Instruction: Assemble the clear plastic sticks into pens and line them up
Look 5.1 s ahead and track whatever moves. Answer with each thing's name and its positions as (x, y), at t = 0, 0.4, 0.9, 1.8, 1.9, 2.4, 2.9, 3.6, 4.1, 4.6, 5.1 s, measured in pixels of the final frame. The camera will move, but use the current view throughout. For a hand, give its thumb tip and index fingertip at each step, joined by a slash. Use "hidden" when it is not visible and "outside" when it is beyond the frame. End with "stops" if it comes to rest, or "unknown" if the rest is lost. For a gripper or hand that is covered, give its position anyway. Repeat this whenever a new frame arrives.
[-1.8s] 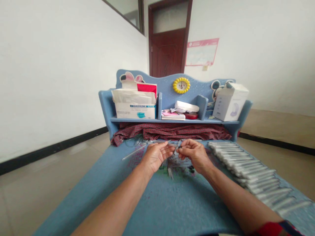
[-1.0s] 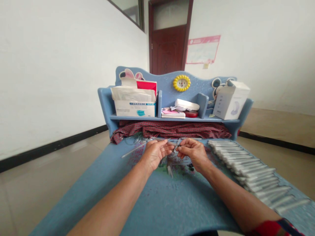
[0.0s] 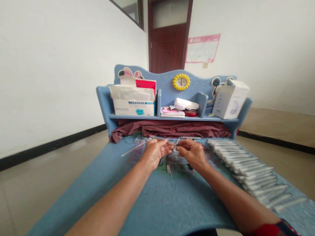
clear plastic pen: (165, 142) (163, 139) (164, 139) (164, 140) (164, 140) (165, 140) (166, 139) (176, 137) (174, 137) (164, 148) (166, 148)
clear pen cap: (169, 170) (169, 170) (169, 170) (169, 170) (169, 170) (169, 170) (169, 170) (169, 168) (166, 150) (155, 139) (158, 141)
left hand: (168, 141)/(167, 141) (170, 141)/(168, 141) (170, 140)/(168, 141) (170, 142)/(168, 142) (170, 142)/(168, 141) (170, 142)/(168, 142) (172, 142)/(168, 141) (174, 161)/(169, 162) (168, 149)/(167, 153) (156, 135)/(154, 138) (160, 136)/(156, 139)
right hand: (177, 147)/(178, 146) (177, 147)/(177, 155) (178, 146)/(177, 155) (178, 147)/(178, 155) (178, 147)/(177, 154) (177, 149)/(179, 153) (177, 149)/(179, 154) (181, 147)/(184, 151) (181, 148)/(183, 154) (174, 159)/(177, 164) (174, 159)/(175, 163)

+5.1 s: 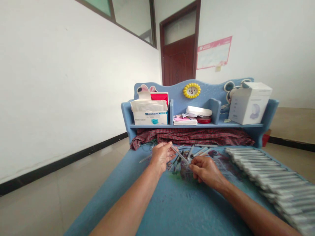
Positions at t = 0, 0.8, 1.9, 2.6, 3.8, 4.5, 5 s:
clear plastic pen: (180, 155) (181, 155) (184, 150) outside hidden hidden hidden
clear pen cap: (172, 147) (175, 148) (181, 146) hidden hidden hidden hidden
clear plastic pen barrel: hidden hidden hidden hidden (207, 158) (196, 158) (188, 148)
left hand: (174, 142)/(171, 145) (175, 142)/(175, 144) (183, 141)/(181, 142) (201, 153)/(196, 152) (187, 156)/(186, 159) (183, 158)/(182, 162) (194, 156)/(194, 156)
right hand: (189, 166)/(190, 170) (189, 164)/(190, 171) (189, 159)/(187, 154) outside (240, 179)/(245, 185) (211, 159)/(207, 159) (198, 157)/(197, 161)

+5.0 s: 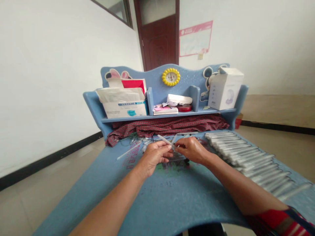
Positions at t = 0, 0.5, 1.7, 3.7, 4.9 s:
clear plastic pen barrel: (166, 140) (153, 138) (156, 155) (148, 142) (147, 145)
left hand: (172, 147)/(173, 147) (154, 138)/(154, 138) (157, 155)/(158, 156) (150, 141)/(149, 142) (150, 143)/(149, 145)
right hand: (177, 148)/(177, 151) (189, 145)/(188, 147) (178, 152)/(180, 154) unknown

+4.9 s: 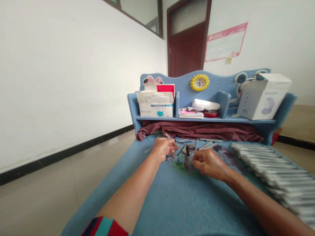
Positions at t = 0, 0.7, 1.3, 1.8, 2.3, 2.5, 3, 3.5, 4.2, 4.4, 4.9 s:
clear plastic pen barrel: (173, 142) (183, 142) (184, 143) (187, 146) (187, 146) (187, 146) (185, 142) stops
small black pen tip: hidden (211, 166) (211, 164) (198, 155) (196, 154) (196, 155) (196, 152) hidden hidden hidden hidden
left hand: (175, 141)/(174, 142) (184, 140)/(185, 140) (184, 142)/(186, 143) (187, 143)/(187, 145) (188, 144)/(187, 145) (188, 144)/(187, 145) (188, 141)/(185, 143) stops
right hand: (194, 162)/(196, 167) (206, 155)/(209, 159) (217, 164)/(214, 166) (199, 158)/(199, 159) (198, 158)/(199, 161) (198, 158)/(198, 161) (197, 154)/(197, 159) (197, 154)/(195, 156) (197, 154)/(199, 159) (196, 152)/(200, 163) (197, 152)/(201, 162)

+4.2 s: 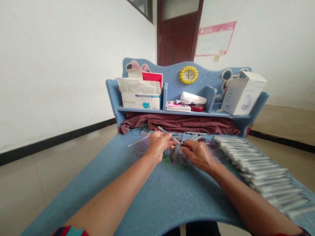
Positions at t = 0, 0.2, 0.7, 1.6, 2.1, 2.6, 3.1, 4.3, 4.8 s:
clear plastic pen barrel: (169, 136) (170, 136) (170, 135) (169, 135) (169, 134) (170, 135) (171, 134) (162, 134) (160, 131)
left hand: (172, 135)/(170, 136) (174, 135)/(171, 136) (173, 134)/(170, 135) (173, 133)/(170, 135) (173, 133)/(171, 135) (173, 134)/(171, 135) (174, 134)/(172, 134) (165, 132)/(163, 133) (161, 133)/(163, 132)
right hand: (182, 148)/(184, 153) (181, 146)/(184, 157) (182, 146)/(185, 156) (181, 147)/(183, 153) (180, 147)/(182, 151) (181, 146)/(182, 153) (181, 145)/(183, 152) (190, 152)/(191, 156) (192, 142)/(191, 142)

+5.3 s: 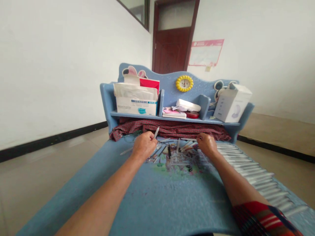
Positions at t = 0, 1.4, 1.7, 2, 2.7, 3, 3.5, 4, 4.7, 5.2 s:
clear plastic pen barrel: (156, 134) (159, 157) (160, 156) (160, 156) (162, 153) (183, 144) (178, 147) (178, 149) (179, 151) (177, 144)
left hand: (154, 140)/(155, 142) (164, 157)/(164, 156) (164, 155)/(164, 154) (165, 154)/(164, 153) (165, 154)/(165, 152) (170, 154)/(169, 152) (174, 155)/(174, 154) (174, 155)/(174, 157) (174, 156)/(174, 161) (175, 149)/(173, 152)
right hand: (199, 139)/(197, 139) (183, 147)/(182, 149) (177, 154)/(174, 155) (176, 163)/(172, 165) (176, 162)/(174, 161) (187, 140)/(187, 140) (187, 142)/(186, 141) (184, 146)/(185, 149) (181, 148)/(185, 152) (180, 140)/(182, 145)

